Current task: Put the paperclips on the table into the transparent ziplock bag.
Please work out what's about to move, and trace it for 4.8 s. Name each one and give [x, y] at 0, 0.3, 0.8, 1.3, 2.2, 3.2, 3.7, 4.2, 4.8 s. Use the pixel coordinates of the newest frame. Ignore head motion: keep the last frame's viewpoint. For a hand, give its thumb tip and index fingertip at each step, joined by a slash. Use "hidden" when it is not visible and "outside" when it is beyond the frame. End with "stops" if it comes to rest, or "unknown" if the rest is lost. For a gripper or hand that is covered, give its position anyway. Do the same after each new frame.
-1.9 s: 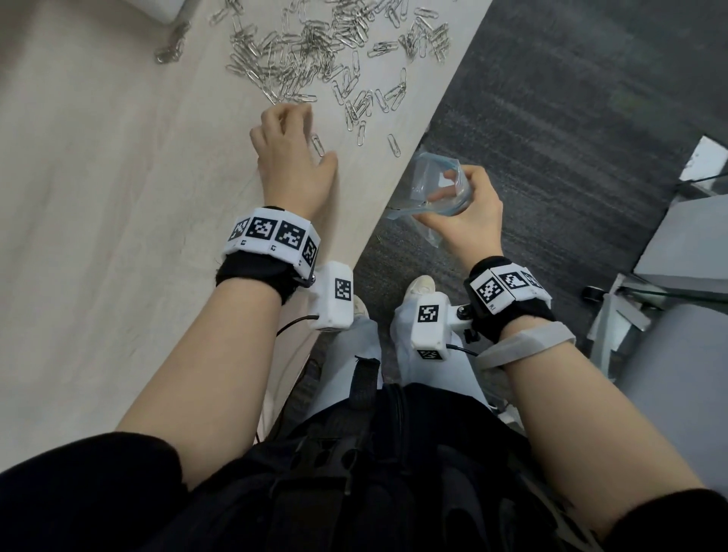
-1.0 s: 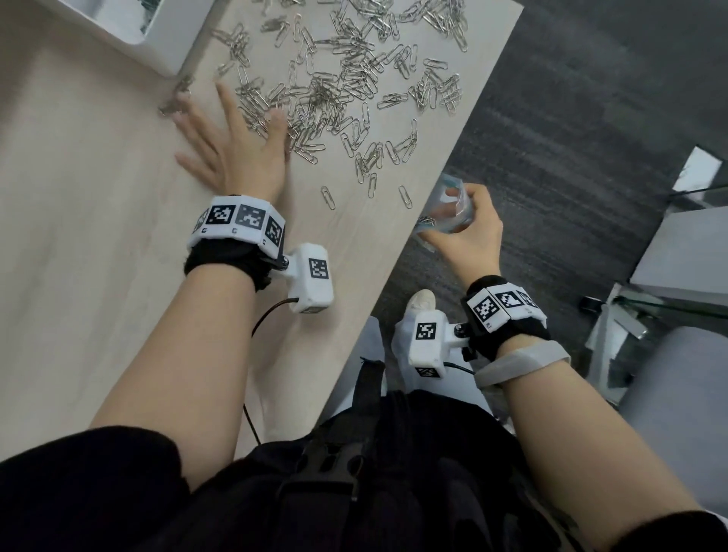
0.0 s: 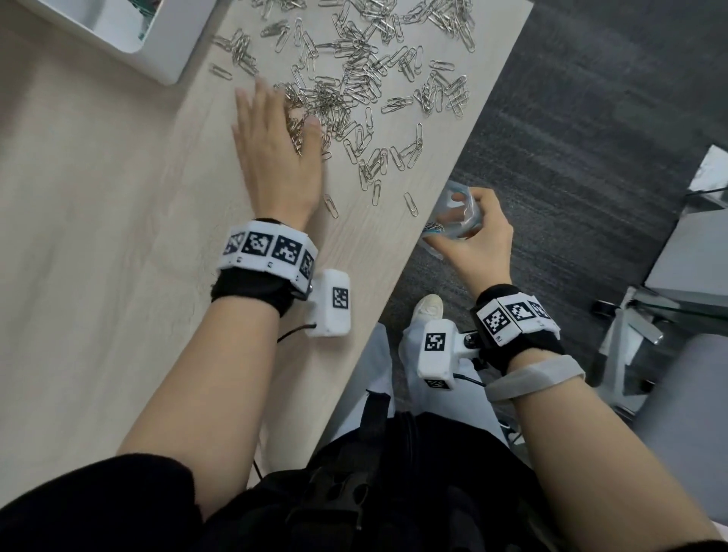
transparent ziplock bag: [454, 215] [457, 210] [461, 203] [458, 216] [455, 230] [460, 226] [459, 227] [457, 233] [460, 228]
bunch of silver paperclips: [337, 112] [338, 111] [341, 103] [359, 124] [332, 168] [387, 181] [391, 206] [399, 202] [392, 208]
left hand: [312, 115]/[281, 87] [284, 63]/[241, 26] [309, 78]/[307, 46] [394, 160]/[364, 85] [399, 190]/[393, 182] [428, 198]/[428, 150] [403, 192]/[403, 173] [413, 222]/[404, 169] [437, 226]/[445, 184]
right hand: [427, 232]/[453, 202] [427, 232]/[458, 198] [432, 223]/[460, 189] [433, 234]/[463, 203] [434, 251]/[466, 220] stops

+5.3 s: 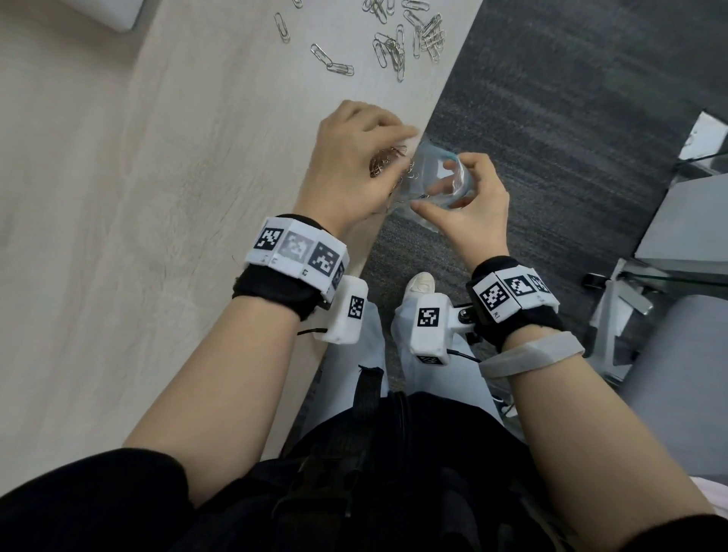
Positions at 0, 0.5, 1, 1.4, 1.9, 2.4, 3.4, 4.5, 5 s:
transparent ziplock bag: [435, 178] [436, 183] [439, 182] [440, 180] [431, 187] [434, 186] [440, 188] [425, 190] [430, 189]
bunch of silver paperclips: [384, 160] [374, 170] [385, 165] [391, 168] [368, 169] [380, 165] [409, 175] hidden hidden
left hand: [408, 156]/[413, 129] [388, 223]/[371, 119] [403, 193]/[407, 145] [416, 191]/[418, 160] [374, 236]/[360, 113] [384, 215]/[398, 132] [412, 193]/[424, 155] [370, 196]/[369, 173] [393, 184]/[404, 161]

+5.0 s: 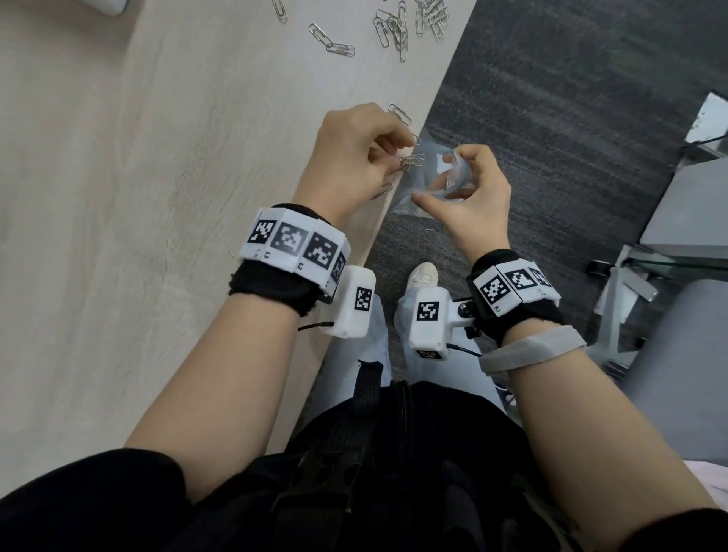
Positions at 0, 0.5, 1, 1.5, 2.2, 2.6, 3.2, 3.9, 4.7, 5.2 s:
transparent ziplock bag: [435, 174] [432, 176] [433, 177] [434, 174] [447, 169] [447, 175] [459, 181] [528, 184] [494, 145] [531, 117]
bunch of silver paperclips: hidden hidden hidden hidden hidden hidden [417, 213] [498, 193] [492, 177] [451, 146]
left hand: [396, 169]/[408, 145] [377, 201]/[373, 170] [407, 176]/[402, 166] [411, 144]/[417, 94] [430, 170]/[427, 153] [422, 164]/[442, 148] [424, 170]/[427, 139] [506, 134]/[499, 149] [465, 110]/[455, 105] [499, 66]/[512, 66]
right hand: [409, 194]/[446, 162] [410, 196]/[444, 163] [408, 199]/[443, 164] [416, 197]/[450, 165] [421, 191]/[454, 161] [426, 194]/[461, 163] [455, 204]/[495, 172] [546, 189]/[568, 162] [548, 154]/[531, 168] [599, 142]/[564, 134]

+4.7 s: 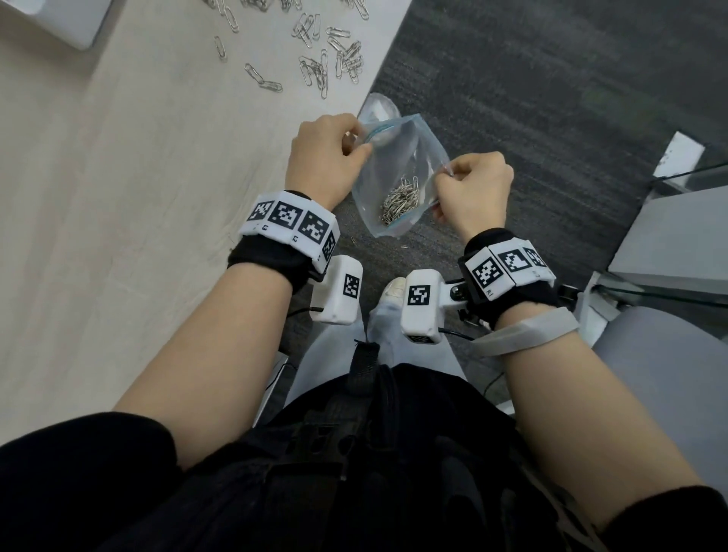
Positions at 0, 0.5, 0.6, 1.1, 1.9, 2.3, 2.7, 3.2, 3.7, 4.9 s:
transparent ziplock bag: [399, 173] [424, 151] [424, 138] [425, 124] [402, 123] [396, 147] [390, 149] [397, 127] [400, 113] [410, 96]
bunch of silver paperclips: [399, 200] [360, 172] [360, 158] [399, 157] [381, 137] hidden hidden hidden hidden hidden
bunch of silver paperclips: [317, 46] [317, 46] [317, 46] [317, 46] [317, 46] [317, 46] [317, 46] outside outside outside
left hand: [371, 142]/[366, 137] [387, 109]/[389, 110] [390, 91]/[390, 95] [390, 104]/[394, 115] [365, 87]/[366, 99] [300, 37]/[303, 44] [217, 5]/outside outside outside outside
right hand: [445, 183]/[432, 194] [489, 175]/[463, 166] [443, 200]/[453, 180] [381, 174]/[457, 104] [384, 151]/[411, 140] [391, 168]/[415, 159] [377, 171]/[406, 162] [367, 149]/[403, 135] [370, 136]/[409, 130] [379, 116]/[417, 118]

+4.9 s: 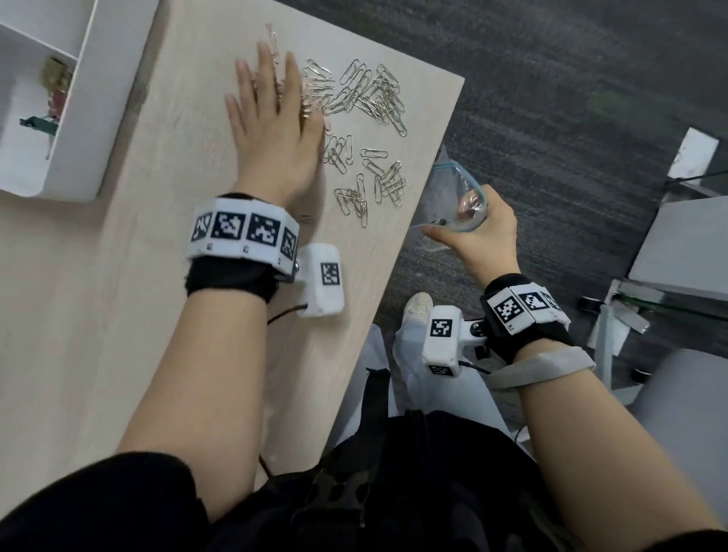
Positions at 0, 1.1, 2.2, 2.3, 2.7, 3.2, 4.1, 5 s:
transparent ziplock bag: [452, 198] [451, 202] [446, 207] [446, 210] [448, 218] [443, 221] [436, 239] [437, 242]
bunch of silver paperclips: [338, 120] [349, 157] [342, 168] [339, 167] [314, 169] [339, 178] [375, 207] [381, 223]
left hand: [318, 107]/[288, 53] [379, 115]/[375, 103] [345, 124]/[333, 81] [360, 144]/[353, 115] [409, 193]/[400, 176] [328, 131]/[278, 81] [397, 243]/[381, 165] [403, 256]/[399, 190]
right hand: [421, 226]/[458, 214] [427, 232]/[462, 220] [420, 233]/[454, 224] [419, 236]/[452, 225] [422, 245]/[466, 234] [415, 244]/[461, 238] [413, 257]/[462, 254] [410, 259]/[458, 254]

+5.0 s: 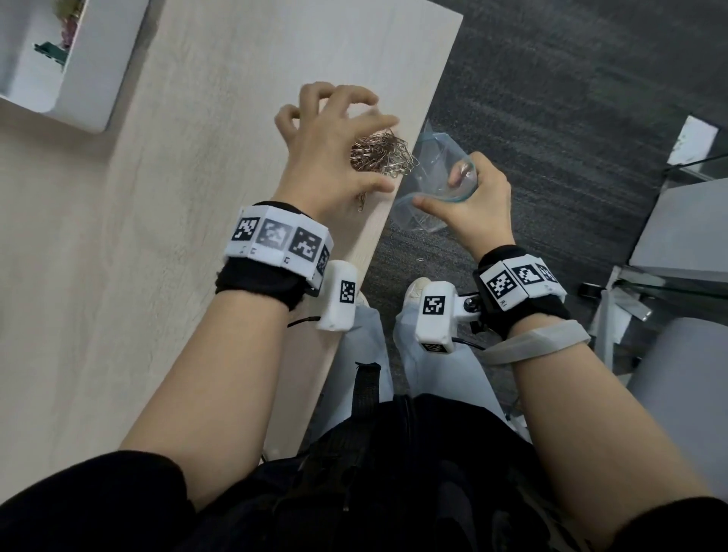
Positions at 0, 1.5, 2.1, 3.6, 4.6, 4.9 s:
bunch of silver paperclips: [381, 155] [381, 158] [378, 162] [393, 165] stops
left hand: [402, 185]/[399, 121] [403, 189]/[389, 111] [373, 204]/[359, 132] [382, 209]/[365, 112] [389, 184]/[381, 110] [359, 192]/[359, 133]

